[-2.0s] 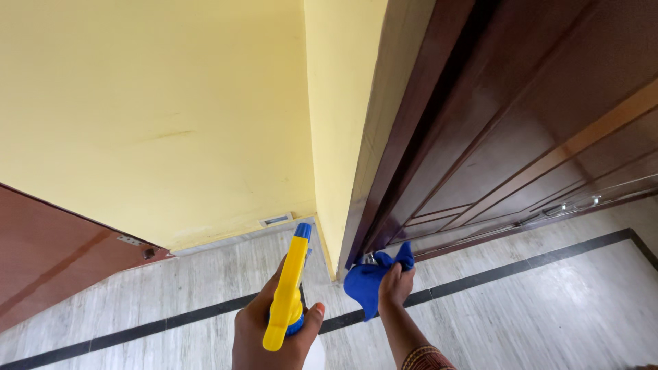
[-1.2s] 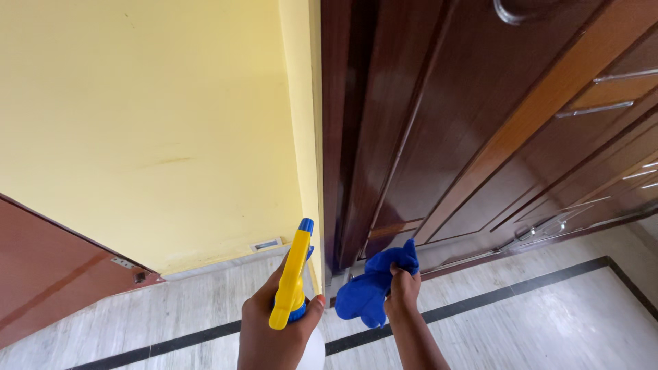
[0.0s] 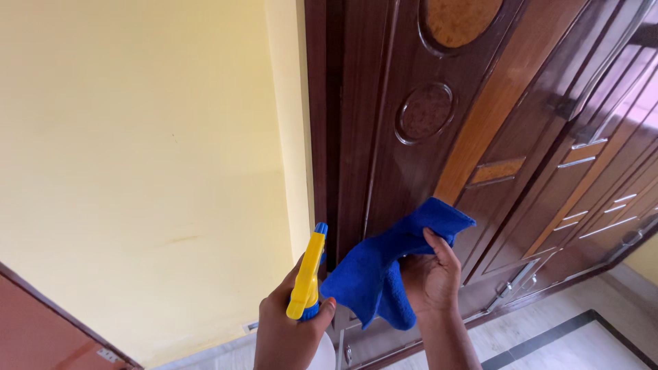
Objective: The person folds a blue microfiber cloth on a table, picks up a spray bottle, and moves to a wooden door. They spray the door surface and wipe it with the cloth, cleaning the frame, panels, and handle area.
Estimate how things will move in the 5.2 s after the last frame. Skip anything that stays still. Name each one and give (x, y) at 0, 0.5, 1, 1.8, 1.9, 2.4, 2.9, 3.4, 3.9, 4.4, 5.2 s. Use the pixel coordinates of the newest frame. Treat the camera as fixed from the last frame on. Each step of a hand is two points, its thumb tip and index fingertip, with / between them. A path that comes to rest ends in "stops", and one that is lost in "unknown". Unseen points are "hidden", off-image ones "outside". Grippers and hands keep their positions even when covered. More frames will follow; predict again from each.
white spray bottle with yellow and blue trigger head: (307, 308) (289, 276) (255, 223) (281, 144) (269, 128) (213, 90) outside outside outside outside outside
blue microfiber cloth: (386, 265) (391, 230) (386, 188) (353, 90) (331, 88) (336, 111) (368, 93) (388, 23) outside outside outside
left hand: (332, 304)/(312, 251) (317, 287)/(302, 229) (303, 223)/(278, 150) (352, 150)/(338, 46) (318, 135)/(313, 91) (274, 30)/(272, 28) outside outside outside outside unknown
right hand: (430, 232)/(418, 222) (475, 190)/(440, 166) (476, 151)/(433, 132) outside outside (349, 115)/(327, 114) outside/(415, 30) outside outside outside unknown

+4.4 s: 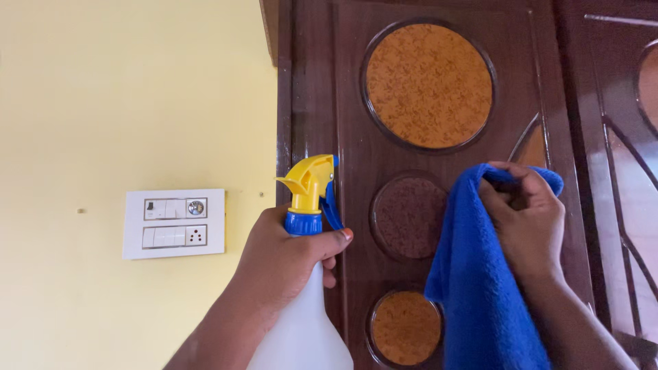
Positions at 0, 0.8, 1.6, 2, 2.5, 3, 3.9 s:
white spray bottle with yellow and blue trigger head: (303, 288) (306, 246) (329, 188) (347, 164) (268, 174) (239, 181) (254, 172)
blue microfiber cloth: (475, 272) (409, 236) (411, 217) (430, 202) (397, 215) (378, 214) (351, 142)
left hand: (348, 235)/(338, 237) (352, 191)/(336, 197) (390, 106)/(381, 111) (404, 52)/(396, 59) (306, 69)/(302, 75) (287, 82)/(263, 94) (279, 116)/(284, 94)
right hand: (480, 182)/(488, 168) (401, 195)/(447, 141) (370, 200)/(416, 144) (368, 220)/(408, 145) (369, 216)/(411, 148) (349, 199)/(377, 126) (309, 87)/(328, 20)

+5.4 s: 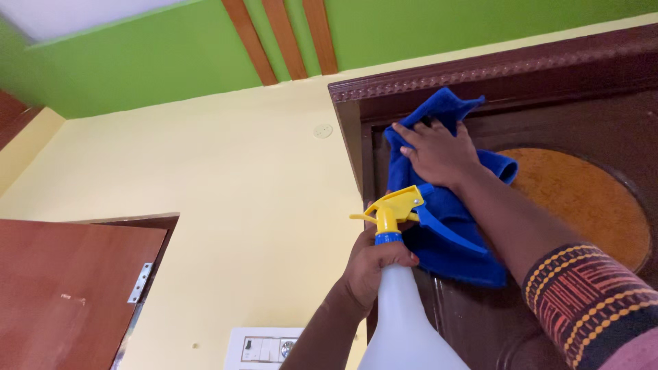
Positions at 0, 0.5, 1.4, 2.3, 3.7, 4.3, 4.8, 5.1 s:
white spray bottle with yellow and blue trigger head: (401, 303) (401, 302) (389, 300) (386, 302) (393, 299) (386, 304) (375, 301) (372, 301)
blue microfiber cloth: (447, 200) (447, 195) (452, 201) (477, 202) (482, 198) (502, 202) (508, 201) (514, 201)
left hand: (410, 258)/(414, 235) (403, 256)/(403, 241) (393, 259)/(389, 200) (392, 263)/(383, 202) (398, 255)/(390, 197) (391, 262)/(392, 233) (389, 268)/(391, 253) (381, 262)/(381, 235)
right hand: (403, 150)/(396, 123) (397, 156)/(387, 133) (420, 153)/(404, 142) (449, 150)/(439, 137) (435, 158)/(440, 136) (457, 162)/(461, 138) (464, 160)/(466, 137) (471, 158)/(469, 136)

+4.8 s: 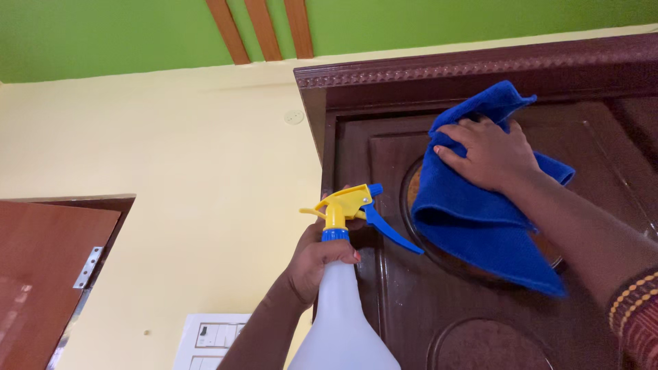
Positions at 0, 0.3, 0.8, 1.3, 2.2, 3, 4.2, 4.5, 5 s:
white spray bottle with yellow and blue trigger head: (339, 296) (336, 295) (334, 299) (322, 295) (311, 283) (323, 280) (325, 285) (332, 284) (333, 282)
blue microfiber cloth: (481, 197) (487, 197) (507, 197) (532, 190) (580, 185) (585, 186) (482, 191) (465, 183) (437, 181)
left hand: (355, 262)/(359, 246) (348, 255)/(351, 227) (344, 255)/(343, 227) (338, 264)/(339, 256) (325, 250)/(329, 248) (331, 239)/(333, 222) (329, 245)/(334, 222) (341, 246)/(343, 236) (336, 241)/(348, 216)
right hand: (440, 153)/(444, 130) (447, 152)/(447, 129) (464, 151)/(466, 129) (490, 142)/(492, 122) (550, 135)/(548, 119) (541, 137)/(550, 110) (436, 142)/(431, 127) (420, 132)/(417, 120) (386, 139)/(382, 126)

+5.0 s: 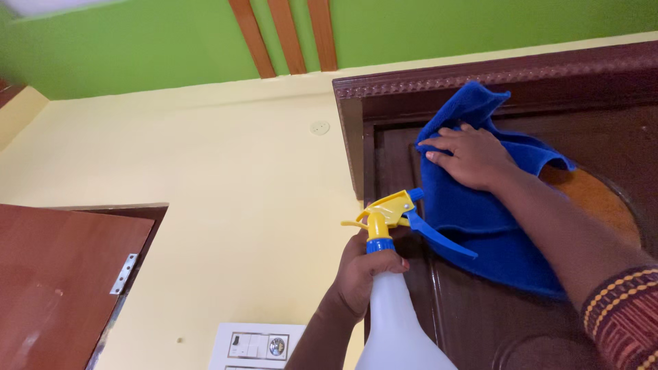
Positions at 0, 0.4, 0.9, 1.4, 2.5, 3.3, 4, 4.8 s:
white spray bottle with yellow and blue trigger head: (391, 303) (394, 301) (395, 300) (388, 306) (377, 310) (360, 295) (438, 278) (426, 287)
blue microfiber cloth: (483, 200) (479, 197) (491, 196) (517, 201) (601, 211) (649, 215) (630, 218) (607, 193)
left hand: (395, 262)/(400, 235) (397, 265)/(401, 235) (400, 260)/(398, 239) (394, 265)/(402, 232) (389, 265)/(390, 237) (377, 261)/(361, 239) (449, 231)/(451, 215) (443, 243)/(436, 241)
right hand: (430, 157)/(424, 144) (425, 157)/(418, 144) (434, 158)/(430, 131) (459, 155)/(456, 129) (533, 159)/(535, 129) (585, 163)/(598, 138) (572, 165)/(586, 134) (557, 147)/(581, 118)

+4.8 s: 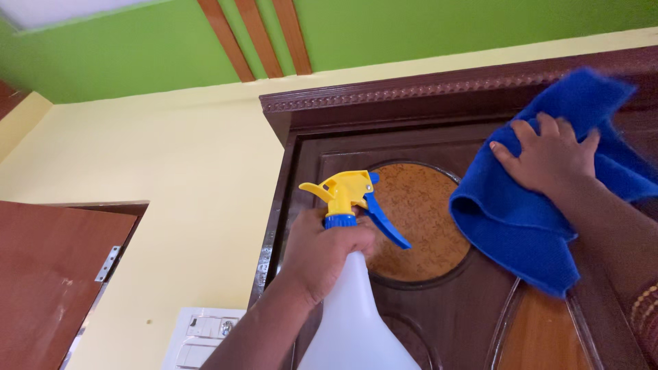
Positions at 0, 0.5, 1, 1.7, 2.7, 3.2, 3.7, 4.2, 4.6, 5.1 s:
white spray bottle with yellow and blue trigger head: (349, 288) (353, 288) (361, 297) (370, 297) (373, 308) (373, 314) (377, 323) (371, 323) (369, 323) (363, 313)
blue microfiber cloth: (540, 190) (535, 203) (544, 206) (554, 229) (558, 245) (572, 270) (579, 290) (578, 299) (542, 285) (535, 248)
left hand: (365, 244)/(360, 243) (370, 248)/(367, 241) (378, 264)/(376, 258) (386, 263)/(383, 260) (388, 276)/(383, 270) (388, 282)/(383, 272) (392, 288)/(388, 273) (387, 283)/(384, 277) (388, 280)/(382, 272) (384, 281)/(375, 273)
right hand: (495, 147)/(517, 119) (507, 148)/(530, 132) (524, 151)/(539, 135) (520, 166)/(539, 149) (523, 178)/(539, 161) (532, 198)/(548, 180) (534, 224)/(549, 203) (534, 229)/(549, 207) (500, 213)/(514, 192) (492, 175)/(505, 153)

